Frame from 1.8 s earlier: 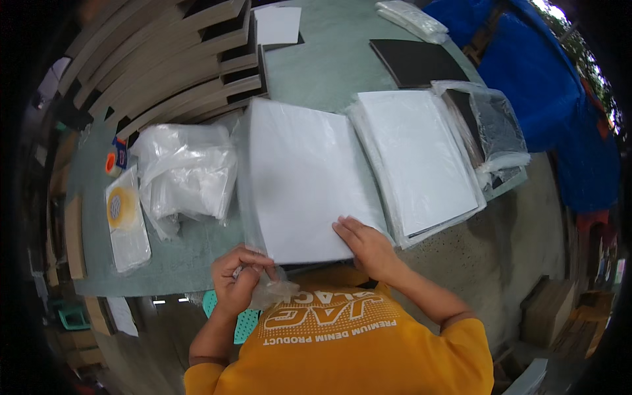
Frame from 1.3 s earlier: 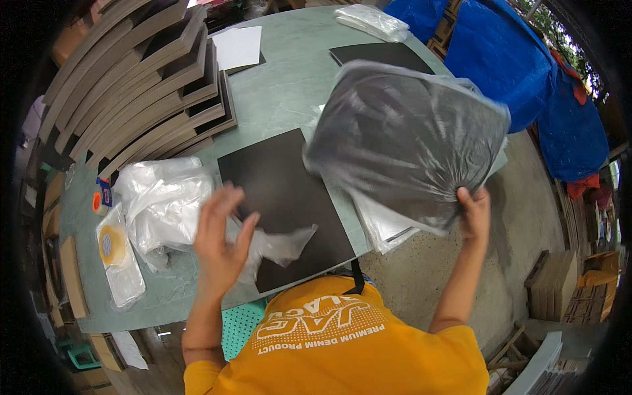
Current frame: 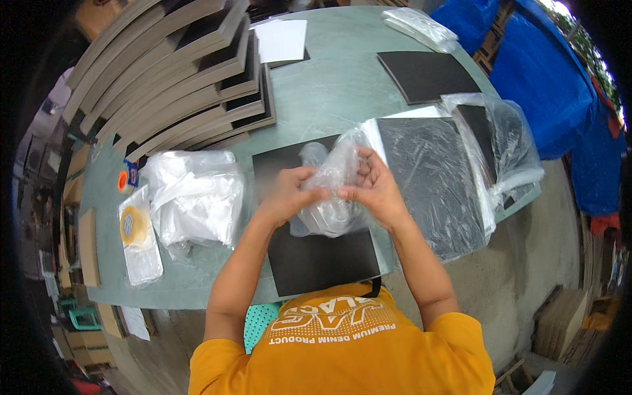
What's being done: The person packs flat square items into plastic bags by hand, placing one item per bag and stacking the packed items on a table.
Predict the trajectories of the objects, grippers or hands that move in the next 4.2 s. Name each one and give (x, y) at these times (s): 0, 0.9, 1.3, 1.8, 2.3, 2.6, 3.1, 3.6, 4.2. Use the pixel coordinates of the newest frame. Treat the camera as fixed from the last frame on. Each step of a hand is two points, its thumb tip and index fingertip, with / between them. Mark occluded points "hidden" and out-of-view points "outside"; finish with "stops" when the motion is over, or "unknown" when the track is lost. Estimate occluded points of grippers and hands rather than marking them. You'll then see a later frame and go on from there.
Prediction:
clear plastic bag: (332, 188) (312, 200) (325, 212) (333, 214) (325, 229) (286, 245) (308, 198) (325, 197) (303, 157)
left hand: (327, 193)/(322, 175) (329, 215)/(313, 213) (324, 207)/(319, 202) (329, 210)/(325, 209) (304, 211)/(306, 204) (230, 197)/(254, 204) (256, 235)/(250, 232) (262, 224)/(259, 223) (255, 167)/(261, 155)
right hand: (342, 188)/(349, 152) (340, 198)/(336, 195) (350, 191)/(348, 200) (350, 190)/(350, 199) (330, 200)/(331, 186) (311, 295)/(313, 296) (367, 205)/(365, 196) (372, 140)/(368, 132) (353, 144)/(343, 132)

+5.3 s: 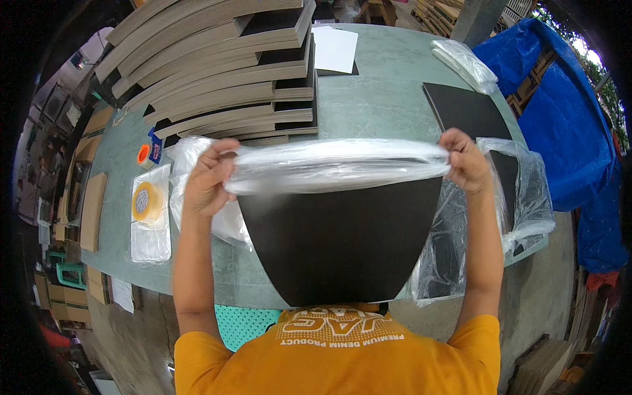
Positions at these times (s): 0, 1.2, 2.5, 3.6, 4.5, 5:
clear plastic bag: (338, 166) (337, 230) (458, 226) (457, 219) stops
black-and-white sheet: (339, 232) (337, 234) (457, 229) (457, 219) stops
clear plastic bag: hidden hidden hidden (275, 185) (323, 178) (347, 214)
loose pile of plastic bags: (202, 188) (202, 188) (202, 188) (211, 190) (223, 189) (223, 189)
left hand: (229, 171)/(239, 145) (281, 294)/(291, 292) (429, 200)/(419, 188) (265, 191)/(261, 187) (328, 190)/(322, 193) (347, 203)/(345, 205)
right hand: (452, 159)/(442, 143) (365, 313)/(371, 284) (455, 232)/(470, 220) (299, 173)/(291, 186) (364, 177)/(361, 186) (378, 185)/(372, 172)

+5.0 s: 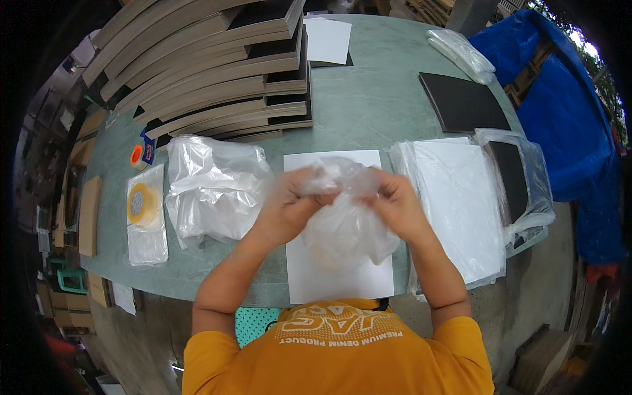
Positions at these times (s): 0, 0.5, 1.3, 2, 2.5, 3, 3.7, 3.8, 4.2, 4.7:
clear plastic bag: (344, 212) (340, 245) (331, 164) (330, 152) (328, 203) (343, 228) (468, 229) (472, 230) (451, 219) (455, 227)
black-and-white sheet: (338, 229) (338, 229) (338, 228) (332, 213) (328, 221) (343, 227) (440, 216) (451, 224) (432, 218) (445, 225)
stack of bagged sheets: (450, 212) (450, 212) (450, 212) (450, 212) (450, 212) (450, 212) (446, 218) (446, 219) (443, 222) (449, 233)
left hand: (344, 201)/(341, 202) (323, 262)/(335, 257) (279, 161)/(285, 151) (251, 153)/(264, 153) (273, 262)/(272, 257) (288, 307)/(288, 289) (404, 132)/(401, 106) (442, 150)/(437, 136) (441, 141)/(423, 133) (439, 167)/(412, 161)
right hand: (376, 181)/(369, 167) (384, 264)/(379, 253) (385, 155)/(377, 146) (398, 150)/(385, 151) (394, 256)/(398, 256) (395, 294)/(391, 294) (505, 255)/(523, 229) (509, 249)/(518, 235) (476, 288)/(470, 289) (469, 280)/(464, 276)

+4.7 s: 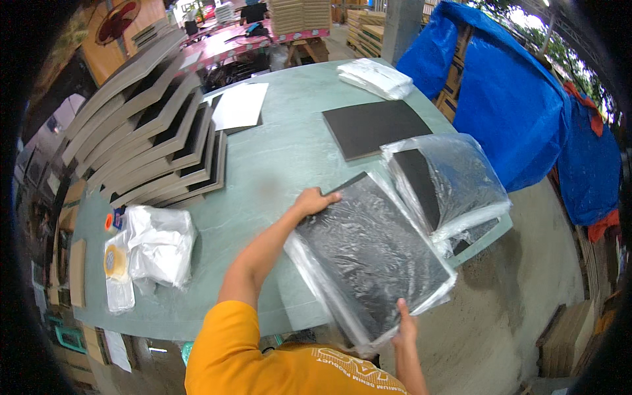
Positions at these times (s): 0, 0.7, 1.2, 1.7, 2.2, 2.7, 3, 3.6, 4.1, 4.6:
clear plastic bag: (373, 252) (368, 259) (312, 240) (347, 233) (324, 231) (335, 248) (337, 197) (464, 170) (451, 180) (445, 182)
black-and-white sheet: (373, 252) (368, 259) (312, 240) (347, 233) (324, 231) (335, 248) (337, 197) (464, 170) (451, 180) (445, 182)
stack of bagged sheets: (367, 259) (348, 272) (276, 210) (342, 205) (321, 204) (340, 217) (344, 189) (468, 166) (454, 174) (447, 178)
pile of black sheets with loose plastic: (446, 193) (446, 193) (446, 193) (446, 193) (446, 193) (446, 193) (446, 193) (446, 193) (446, 193) (403, 200)
left hand: (339, 197)/(319, 199) (393, 211)/(408, 154) (284, 207)/(283, 151) (291, 200)/(294, 174) (272, 184)/(268, 139) (272, 207)/(270, 179) (276, 224)/(277, 223) (449, 183)/(440, 187) (441, 191)/(432, 193) (409, 189)/(402, 196)
right hand: (402, 303)/(403, 298) (426, 280)/(445, 250) (358, 238)/(362, 179) (425, 235)/(472, 206) (418, 218)/(468, 173) (398, 254)/(426, 227) (368, 259)/(391, 241) (499, 154)/(493, 167) (474, 160)/(483, 171) (480, 168)/(469, 176)

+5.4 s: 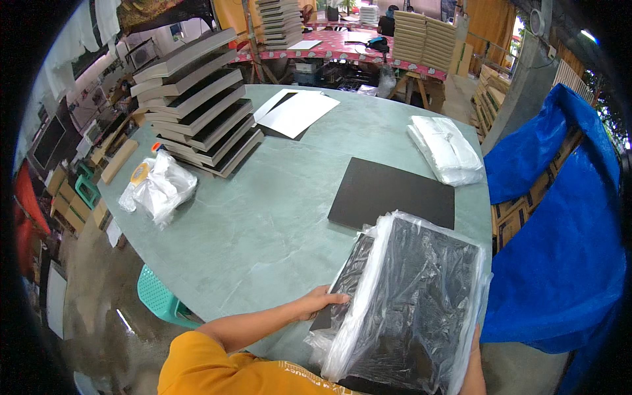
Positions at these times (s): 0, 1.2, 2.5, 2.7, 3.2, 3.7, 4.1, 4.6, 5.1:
stack of bagged sheets: (407, 306) (420, 307) stops
pile of black sheets with loose plastic: (351, 291) (383, 309) stops
left hand: (349, 299)/(349, 293) (219, 307)/(223, 298) outside outside outside unknown

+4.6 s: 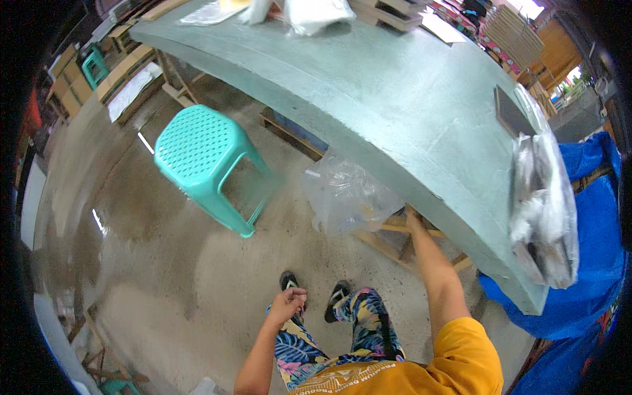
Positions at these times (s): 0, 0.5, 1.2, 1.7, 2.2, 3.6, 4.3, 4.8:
wrapped pack of plastic bags: hidden (397, 131) (398, 141) (378, 216) (433, 105) (447, 60) (442, 26) (436, 49)
left hand: (303, 297)/(305, 294) (298, 237)/(299, 235) (305, 240)/(303, 238) (368, 215)/(362, 219) (286, 160)/(281, 142) (331, 50)/(342, 63) (384, 80)/(396, 63) (327, 81)/(338, 69)
right hand: (403, 209)/(409, 203) (411, 144)/(422, 136) (434, 137)/(440, 135) (394, 226)/(390, 234) (414, 285)/(412, 231) (463, 102)/(482, 114) (392, 49)/(389, 39) (419, 79)/(431, 70)

